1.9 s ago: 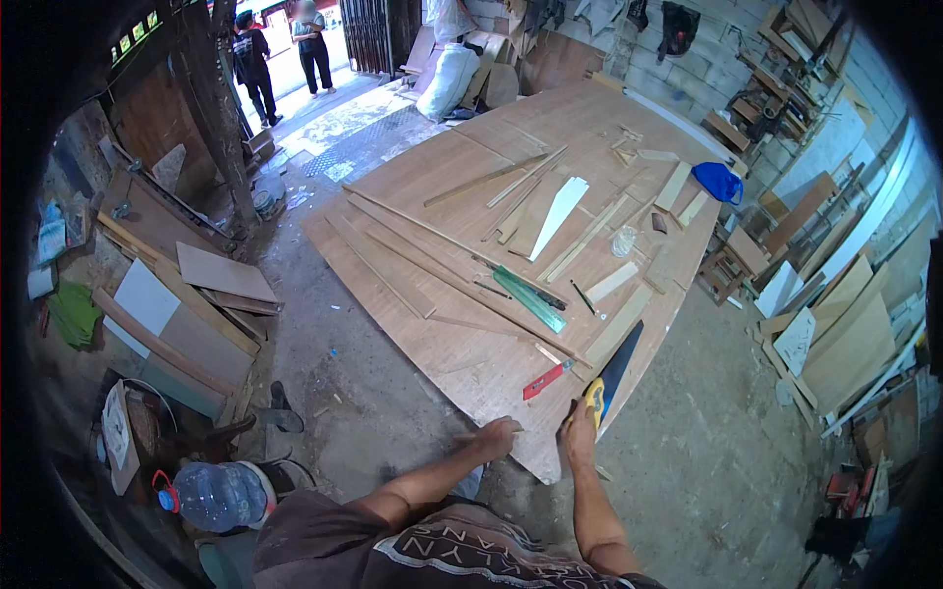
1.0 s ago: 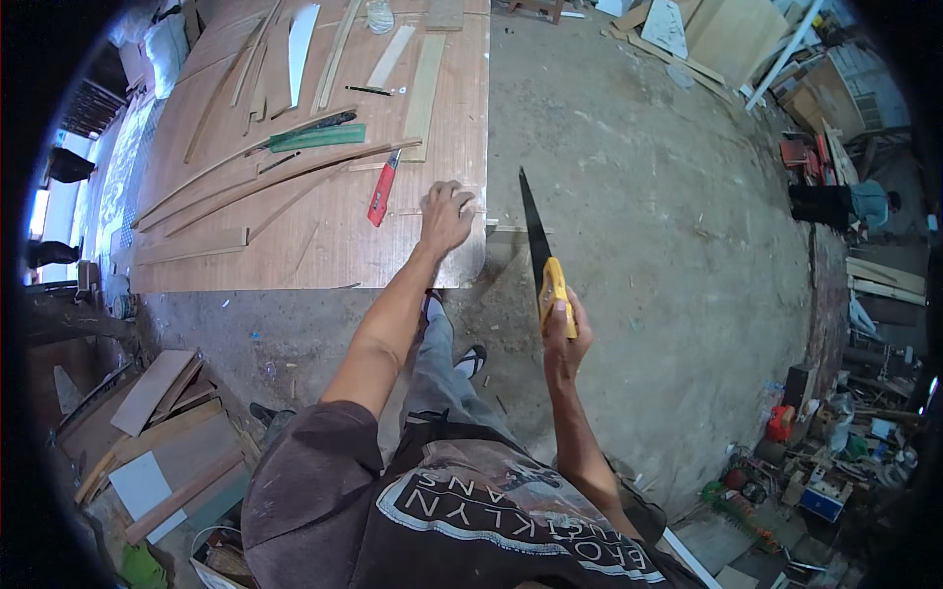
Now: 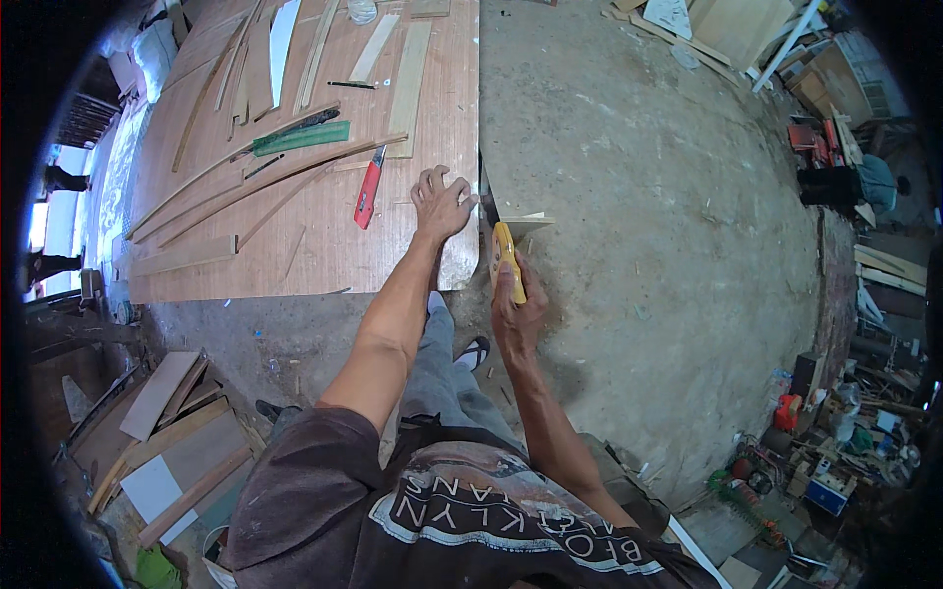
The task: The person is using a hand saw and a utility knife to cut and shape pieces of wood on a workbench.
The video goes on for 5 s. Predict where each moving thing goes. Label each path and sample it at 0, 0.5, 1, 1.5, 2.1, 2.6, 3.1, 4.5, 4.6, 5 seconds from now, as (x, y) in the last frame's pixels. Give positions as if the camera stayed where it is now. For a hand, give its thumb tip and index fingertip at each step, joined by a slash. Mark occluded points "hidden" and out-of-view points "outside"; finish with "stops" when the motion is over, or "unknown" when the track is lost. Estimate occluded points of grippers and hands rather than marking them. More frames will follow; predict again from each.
hand saw with yellow handle: (500, 228) (492, 227) (492, 215) (492, 210) (489, 185) (494, 192) (494, 203) (435, 104) (439, 100) (446, 113)
short thin wooden strip: (442, 203) (444, 203) (446, 202) (448, 203) (448, 197) (448, 201) (448, 206) (342, 300) (351, 304) (314, 273)
left hand: (474, 202)/(465, 195) (473, 202)/(465, 196) (470, 202)/(467, 196) (469, 205)/(470, 194) (472, 201)/(472, 190) (470, 202)/(469, 187) (472, 201)/(466, 186) (326, 281)/(329, 275) (324, 272)/(329, 266) (299, 223)/(308, 228)
right hand: (508, 266)/(521, 248) (494, 260)/(510, 245) (498, 248)/(510, 233) (500, 235)/(508, 227) (496, 199)/(497, 205) (507, 205)/(508, 206) (503, 210)/(501, 212) (434, 170)/(416, 147) (428, 162)/(419, 144) (377, 205)/(379, 195)

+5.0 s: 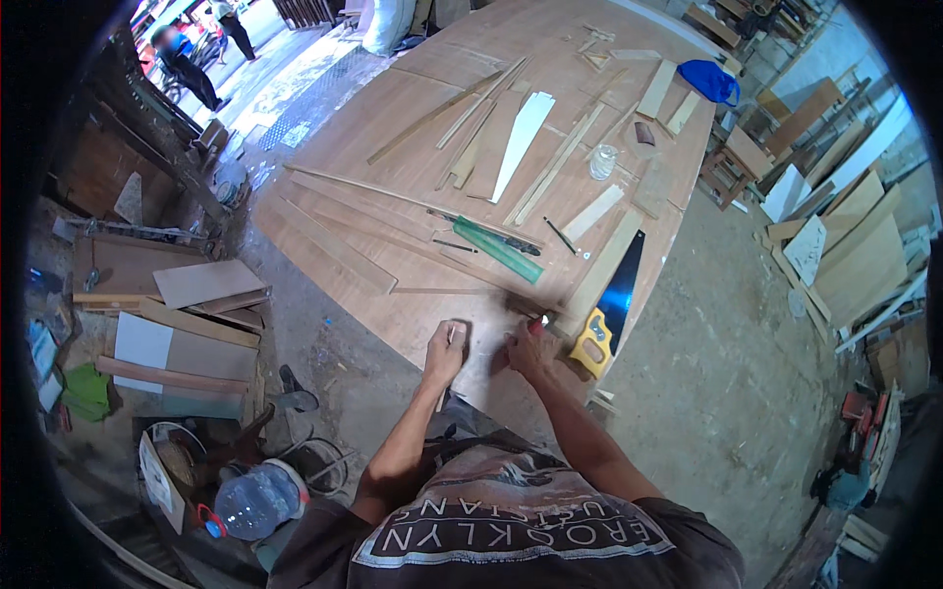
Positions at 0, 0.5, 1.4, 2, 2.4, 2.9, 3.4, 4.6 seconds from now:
red utility knife: (535, 325) (541, 379) (564, 432) (562, 428) stops
short thin wooden strip: (446, 368) (479, 356) (528, 392) stops
left hand: (460, 324)/(461, 329) (493, 356)/(495, 350) (550, 404)/(556, 400) stops
right hand: (514, 338)/(520, 331) (536, 398)/(550, 378) (556, 439)/(554, 436) (555, 430)/(555, 430) (555, 432)/(557, 431) (551, 432)/(553, 432) stops

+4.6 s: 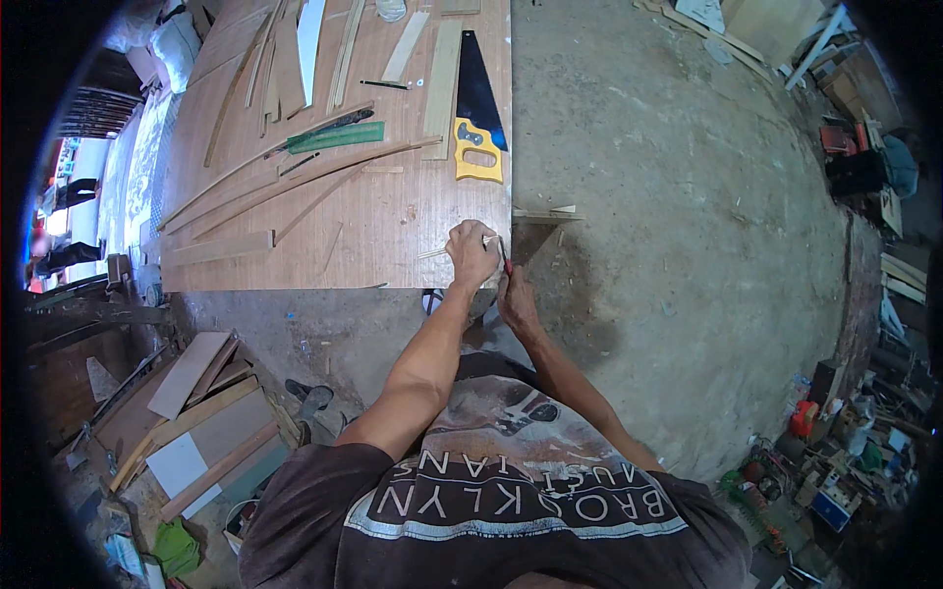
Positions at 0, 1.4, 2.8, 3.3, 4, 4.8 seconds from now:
red utility knife: (507, 262) (510, 257) (455, 245) (407, 256) (342, 226) (346, 203)
short thin wooden strip: (454, 247) (457, 241) (417, 274) (371, 267) (329, 256) (341, 247)
left hand: (493, 243)/(491, 237) (493, 229)/(490, 223) (388, 216)/(391, 193) (330, 233)/(328, 215) (331, 251)/(330, 247) (340, 250)/(341, 243)
right hand: (502, 275)/(510, 276) (508, 269)/(516, 270) (425, 275)/(434, 257) (384, 288)/(394, 281) (328, 248)/(336, 243) (345, 233)/(351, 235)

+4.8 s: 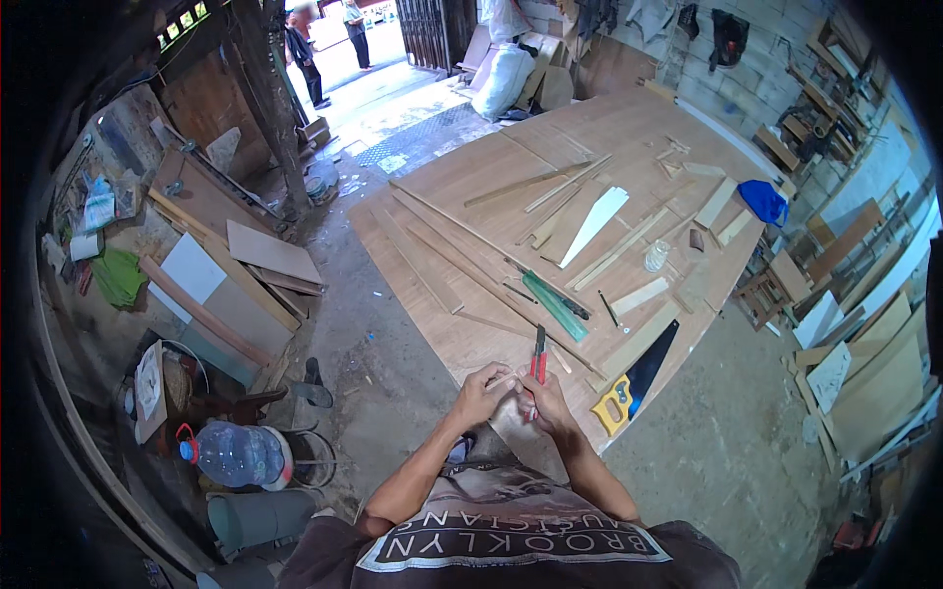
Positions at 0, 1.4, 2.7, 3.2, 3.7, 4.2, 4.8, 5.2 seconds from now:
red utility knife: (539, 361) (553, 375) (553, 375) (545, 369) (534, 355) (532, 353) (532, 353) (534, 361)
short thin wooden strip: (510, 378) (524, 395) (511, 376) (495, 394) (464, 411) (553, 373) (576, 412) (572, 436)
left hand: (511, 381)/(512, 376) (515, 384)/(512, 409) (528, 357)/(529, 344) (505, 369)/(500, 349) (479, 386)/(477, 383) (539, 359)/(534, 377) (571, 388)/(573, 379) (527, 375)/(541, 359)
right hand: (521, 374)/(520, 378) (535, 407)/(539, 388) (602, 399)/(610, 392) (550, 400)/(556, 389) (555, 378)/(561, 364) (579, 402)/(591, 387) (577, 426)/(583, 419) (574, 456)/(579, 450)

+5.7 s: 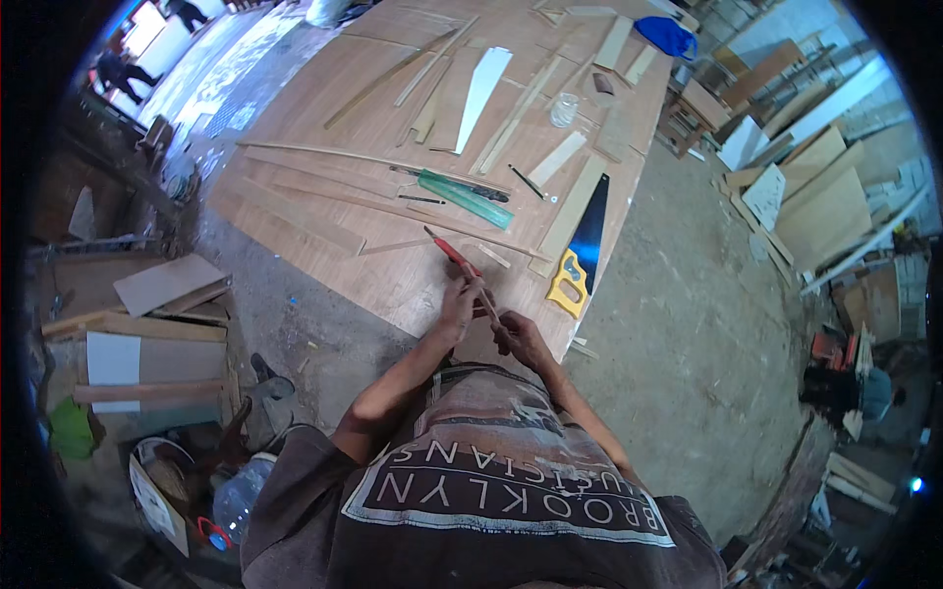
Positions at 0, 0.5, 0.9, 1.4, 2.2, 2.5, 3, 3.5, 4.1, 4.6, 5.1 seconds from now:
red utility knife: (455, 256) (450, 257) (447, 252) (448, 267) (448, 267) (448, 267) (447, 265) (443, 292) (510, 310) (508, 319) (500, 288)
short thin wooden strip: (491, 311) (422, 321) (417, 339) (438, 320) (510, 310) (509, 291) (507, 302) (459, 300) (503, 292) (483, 297) (484, 280)
left hand: (476, 279)/(483, 286) (403, 305)/(405, 305) (398, 326)/(383, 318) (413, 297)/(414, 292) (408, 305)/(409, 296) (403, 288)/(405, 278) (457, 283)/(443, 276) (452, 308)/(451, 300) (407, 269)/(401, 255) (342, 231)/(314, 240) (344, 224)/(329, 236)
right hand: (493, 325)/(495, 331) (466, 310)/(466, 298) (469, 286)/(464, 276) (443, 315)/(441, 313) (513, 321)/(520, 315) (515, 308)/(521, 294) (511, 327)/(518, 316) (451, 298)/(459, 286) (506, 325)/(523, 315) (506, 327)/(514, 318) (487, 294)/(499, 284)

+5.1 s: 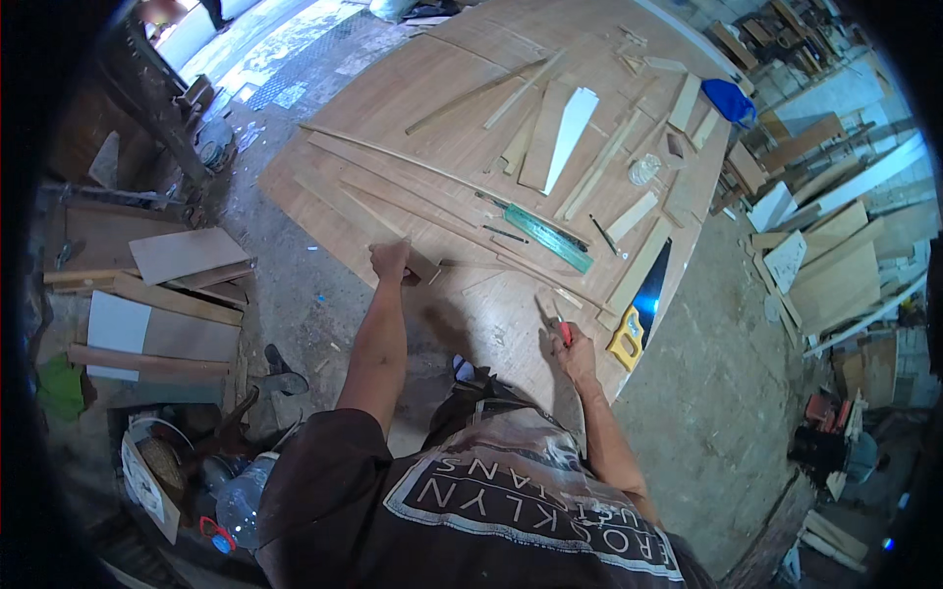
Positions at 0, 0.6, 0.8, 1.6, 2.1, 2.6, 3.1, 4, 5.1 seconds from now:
red utility knife: (564, 331) (602, 390) (610, 378) (606, 345) (624, 361) (626, 372) (608, 318) (557, 274) (565, 262)
short thin wooden strip: (547, 321) (593, 375) (603, 365) hidden hidden hidden hidden (536, 284) hidden
long narrow wooden slat: (464, 237) (464, 237) (464, 237) (464, 237) (464, 237) (464, 237) (470, 255) (437, 258) (447, 244)
medium-length pale wooden stick: (377, 214) (518, 264) (532, 269) (538, 279) (551, 285) (545, 287) (540, 290) (511, 290) (587, 269)
left hand: (402, 242)/(380, 250) (463, 263)/(462, 259) (540, 286)/(546, 272) (522, 281)/(525, 266) (603, 297)/(586, 272) (588, 273)/(580, 268) (530, 297)/(539, 287) (475, 291)/(487, 265) (478, 268)/(489, 258)
right hand: (550, 335)/(560, 326) (590, 387)/(590, 389) (599, 370)/(597, 373) (600, 348)/(604, 344) (611, 363)/(616, 357) (613, 377)/(616, 370) (598, 322)/(600, 321) (561, 286)/(565, 280) (606, 324)/(612, 312)

